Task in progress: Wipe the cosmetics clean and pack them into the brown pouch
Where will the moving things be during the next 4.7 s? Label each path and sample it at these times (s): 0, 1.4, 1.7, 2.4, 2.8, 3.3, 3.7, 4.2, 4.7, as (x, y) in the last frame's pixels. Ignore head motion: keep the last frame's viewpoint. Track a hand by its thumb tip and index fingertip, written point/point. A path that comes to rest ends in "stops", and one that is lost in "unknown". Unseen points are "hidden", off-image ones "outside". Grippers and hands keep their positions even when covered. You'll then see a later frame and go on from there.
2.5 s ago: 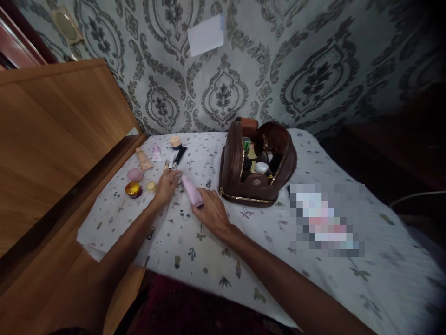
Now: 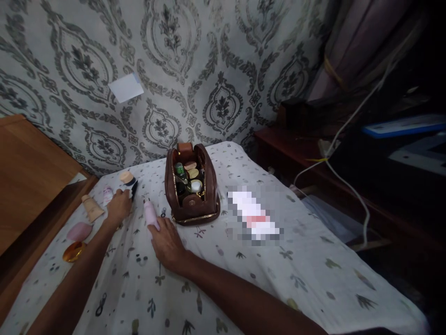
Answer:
black cosmetic tube: (132, 191) (136, 189) (136, 194) (136, 216) (135, 243) (130, 239) (139, 240) (138, 242) (135, 244)
small white wipe: hidden (132, 192) (130, 201) (127, 233) (115, 248) (141, 251) (124, 232) (127, 243) hidden
left hand: (131, 197)/(131, 196) (137, 196)/(132, 199) (137, 202)/(134, 204) (135, 228)/(138, 226) (117, 248)/(118, 238) (134, 254)/(145, 242) (118, 240)/(127, 232) (128, 247)/(131, 233) (130, 247)/(137, 243)
right hand: (153, 238)/(149, 231) (152, 238)/(150, 230) (150, 232)/(151, 227) (141, 243)/(136, 222) (146, 250)/(143, 247) (150, 250)/(148, 248) (147, 247)/(149, 249) stops

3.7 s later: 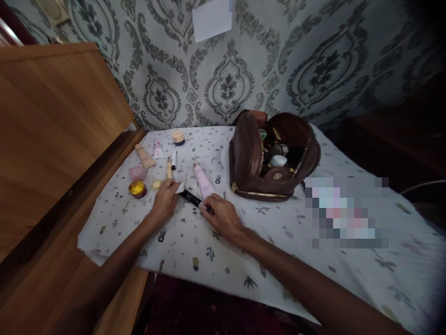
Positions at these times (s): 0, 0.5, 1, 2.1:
small white wipe: (180, 187) (187, 197) hidden (199, 209)
left hand: (175, 192)/(183, 188) (187, 201)/(190, 189) (192, 201)/(196, 200) (191, 212)/(200, 205)

